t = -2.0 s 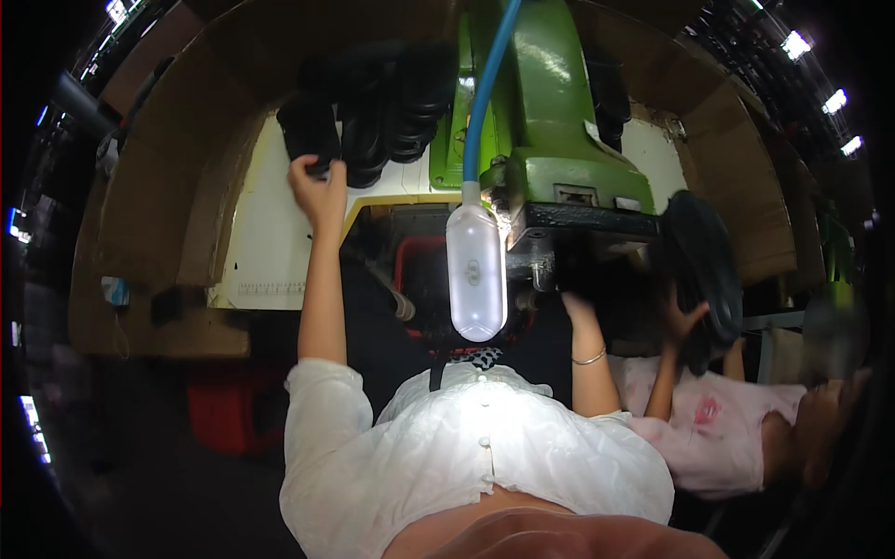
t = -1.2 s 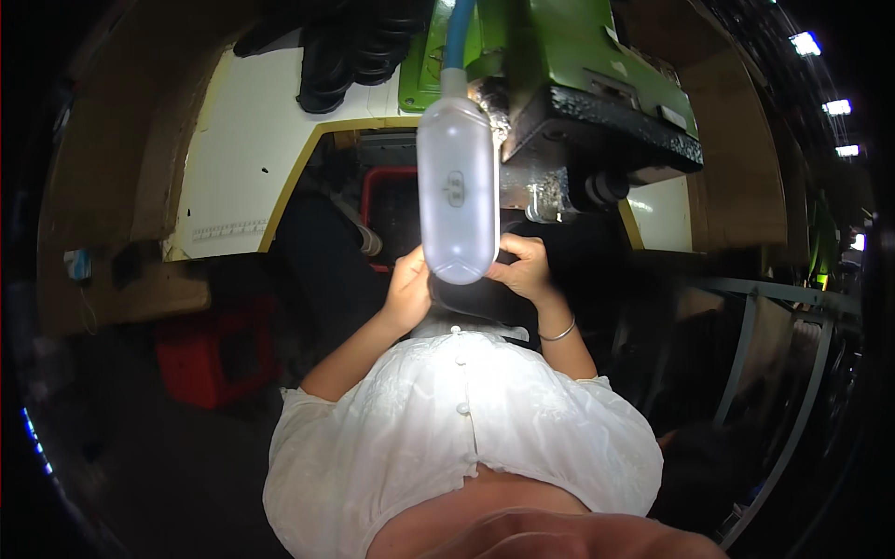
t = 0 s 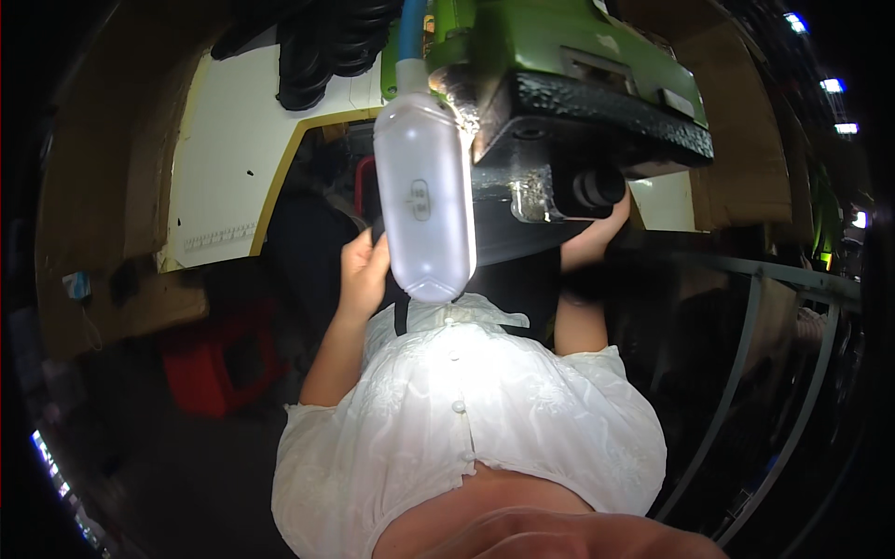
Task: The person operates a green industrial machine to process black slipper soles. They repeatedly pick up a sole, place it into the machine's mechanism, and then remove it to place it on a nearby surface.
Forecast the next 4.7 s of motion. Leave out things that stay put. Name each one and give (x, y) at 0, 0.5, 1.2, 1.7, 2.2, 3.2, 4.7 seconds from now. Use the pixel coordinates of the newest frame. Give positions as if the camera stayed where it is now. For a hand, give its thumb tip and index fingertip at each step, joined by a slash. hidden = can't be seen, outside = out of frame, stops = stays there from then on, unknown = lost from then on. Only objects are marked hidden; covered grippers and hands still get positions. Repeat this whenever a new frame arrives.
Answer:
black slipper sole: (492, 240) (480, 240) (526, 253) (487, 242) (459, 254) (491, 242) (578, 233)
left hand: (392, 233)/(402, 223) (395, 260)/(404, 246) (451, 238)/(457, 234) (372, 255)/(379, 238) (361, 255)/(365, 244) (404, 249)/(404, 237) (431, 246)/(428, 231)
right hand: (617, 177)/(599, 158) (513, 216)/(497, 200) (576, 268)/(561, 246) (580, 187)/(559, 174) (481, 220)/(471, 200) (556, 205)/(562, 181) (617, 197)/(623, 179)

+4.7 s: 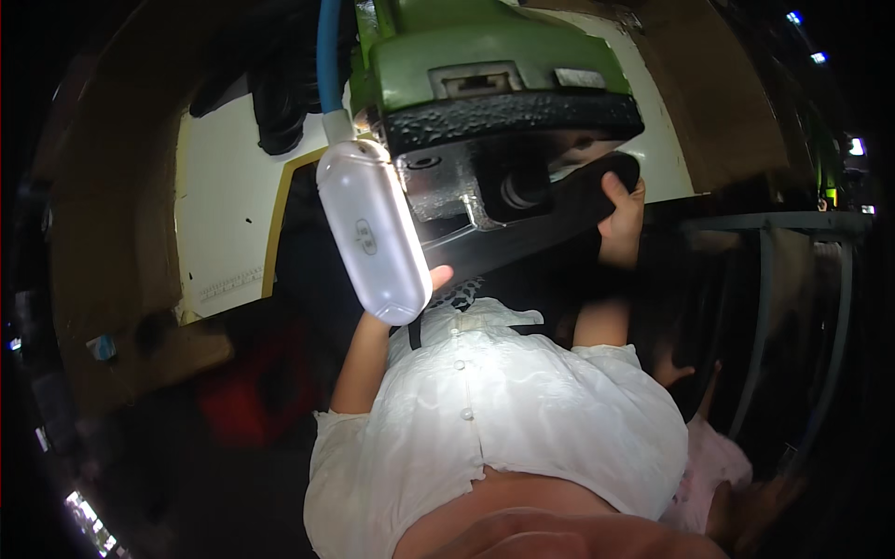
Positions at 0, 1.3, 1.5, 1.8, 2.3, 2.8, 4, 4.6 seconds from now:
black slipper sole: (529, 231) (648, 92) (606, 34) (606, 34) (606, 34) (606, 34) hidden hidden
black slipper sole: (277, 105) (277, 105) (277, 105) (256, 98) (297, 260) (488, 256) (462, 268) (506, 255)
left hand: (429, 260)/(424, 247) (400, 193)/(388, 172) (319, 102)/(285, 89) (288, 94)/(267, 96) (289, 270)/(262, 271) (475, 218)/(469, 213) (434, 283)/(431, 266) (427, 248)/(434, 236)
right hand: (601, 178)/(604, 159) (570, 149)/(609, 129) (585, 129)/(609, 113) (537, 163)/(545, 145) (485, 237)/(491, 194) (491, 299)/(486, 280) (457, 233)/(452, 198) (579, 247)/(566, 232)

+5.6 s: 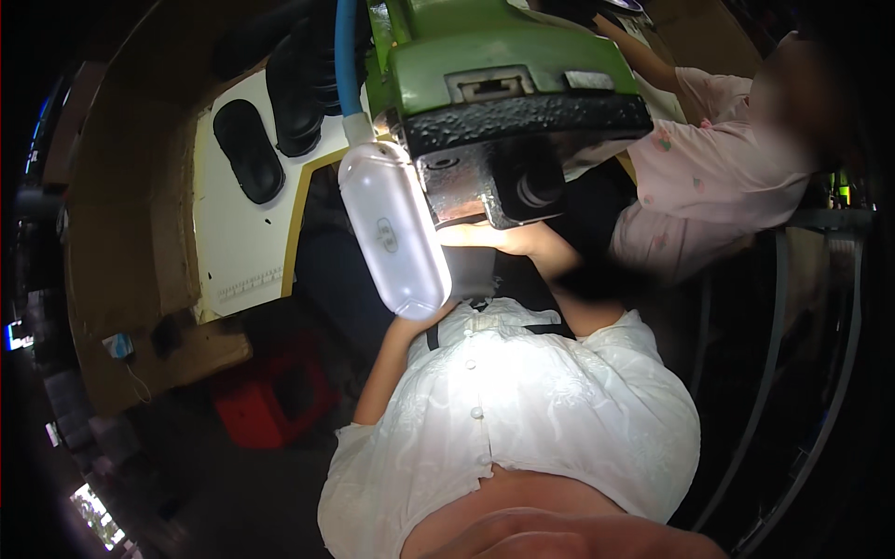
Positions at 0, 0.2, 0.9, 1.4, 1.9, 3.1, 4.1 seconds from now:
black slipper sole: (470, 268) (490, 272) (529, 244) (493, 232) (482, 248) (461, 269) (557, 116)
left hand: (453, 296)/(445, 273) (477, 249)/(469, 229) (458, 248)/(458, 241) (415, 271)/(421, 258) (392, 263)/(409, 256) (358, 283)/(379, 279) (487, 257)/(486, 242)
right hand: (448, 241)/(437, 221) (471, 259)/(456, 227) (602, 166)/(587, 159) (599, 157)/(577, 140) (578, 186)/(561, 167) (547, 183)/(529, 165) (564, 182)/(603, 148)

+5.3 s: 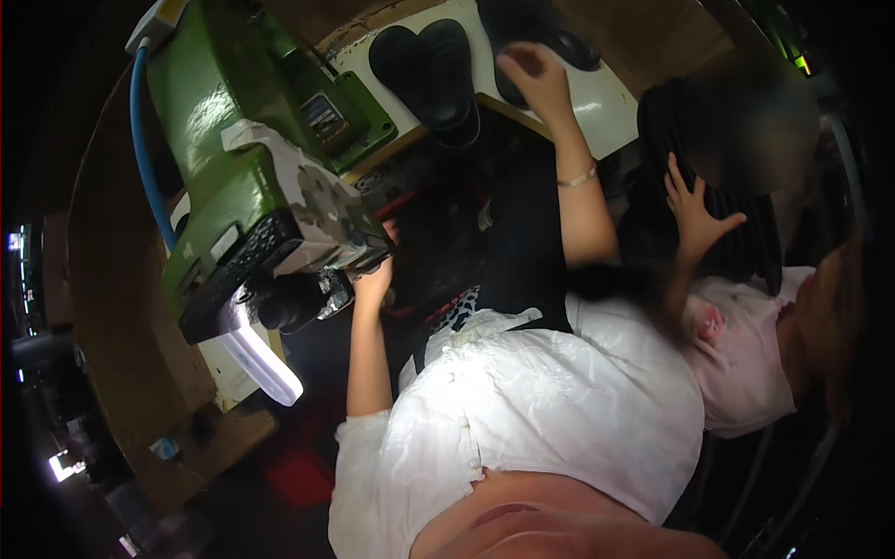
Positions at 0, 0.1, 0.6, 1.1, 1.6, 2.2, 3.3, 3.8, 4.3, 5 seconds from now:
black slipper sole: (195, 275) (195, 275) (195, 275) (195, 275) (195, 275) (195, 275) (192, 318) (363, 351) (366, 334) (455, 307)
left hand: (384, 234)/(382, 224) (335, 282)/(330, 278) (252, 373)/(242, 379) (249, 372)/(231, 377) (289, 330)/(282, 336) (460, 260)/(450, 235) (230, 329)/(211, 332) (352, 338)/(346, 322) (429, 327)/(411, 309) (402, 309)/(400, 294)
right hand: (497, 73)/(508, 64) (483, 147)/(475, 148) (455, 233)/(459, 235) (460, 246)/(468, 247) (425, 217)/(425, 208) (445, 300)/(476, 222) (439, 207)/(432, 186) (400, 336)/(389, 306) (404, 312)/(413, 318) (532, 260)/(517, 245)

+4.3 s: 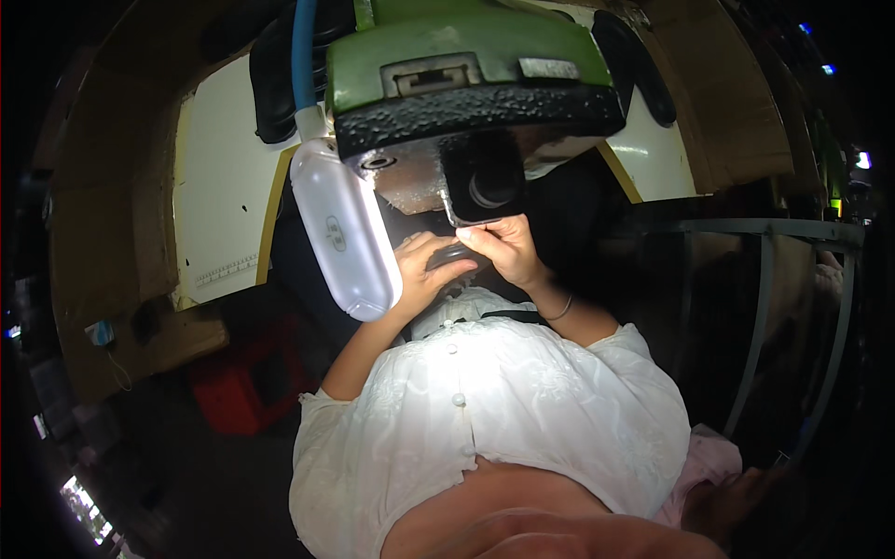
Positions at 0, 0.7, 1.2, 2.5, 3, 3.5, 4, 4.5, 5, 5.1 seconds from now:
black slipper sole: (434, 238) (507, 251) (467, 239) (496, 250) (440, 259) (446, 262) (505, 235) (476, 248) (472, 244) (492, 223)
left hand: (465, 264)/(454, 242) (459, 233)/(456, 221) (374, 257)/(383, 246) (405, 245)/(413, 238) (337, 271)/(348, 253) (446, 273)/(435, 251) (408, 253)/(410, 233) (406, 241)/(419, 231) (422, 263)/(419, 243) (455, 259)/(445, 231)
right hand: (463, 235)/(465, 245) (561, 242)/(550, 227) (593, 156)/(569, 137) (580, 204)/(569, 195) (503, 213)/(474, 200) (428, 235)/(417, 202) (598, 196)/(588, 185) (556, 179)/(552, 166) (468, 222)/(483, 193) (456, 231)/(476, 188)

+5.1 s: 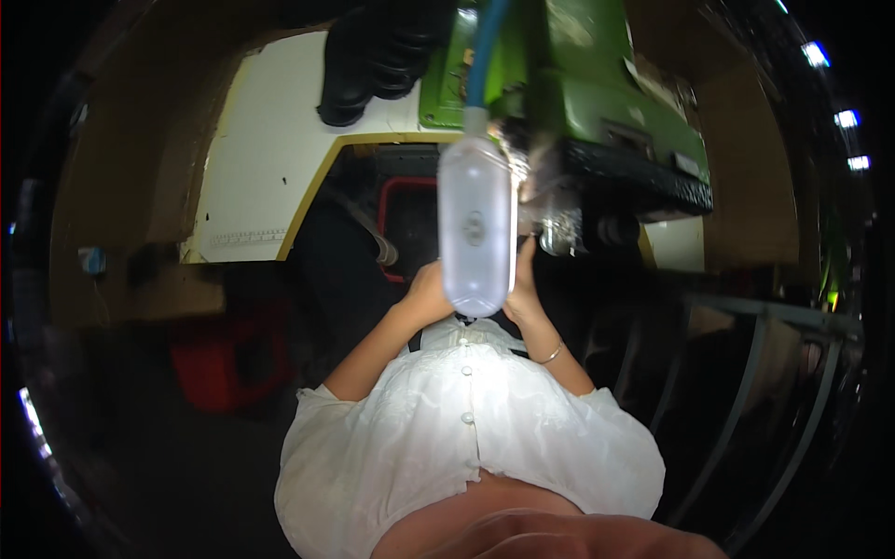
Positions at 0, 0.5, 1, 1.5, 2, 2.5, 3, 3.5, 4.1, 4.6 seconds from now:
black slipper sole: (519, 259) (608, 229) (696, 200) stops
black slipper sole: (345, 73) (345, 73) (312, 53) (480, 274) (547, 275) (473, 278) (503, 284) (535, 277) (460, 277) (491, 278)
left hand: (481, 284)/(477, 255) (435, 48)/(413, 29) (289, 90)/(266, 94) (455, 262)/(438, 249) (445, 257)/(439, 232) (395, 273)/(398, 263) (501, 252)/(494, 249) (436, 262)/(441, 251) (349, 252)/(353, 241) (497, 290)/(490, 271)
right hand: (491, 258)/(514, 223) (651, 209)/(679, 205) (584, 221)/(592, 209) (507, 313)/(503, 285) (636, 259)/(635, 235) (532, 271)/(524, 259) (510, 268)/(496, 243) (645, 224)/(640, 208) (529, 255)/(511, 229) (510, 252)/(511, 210)

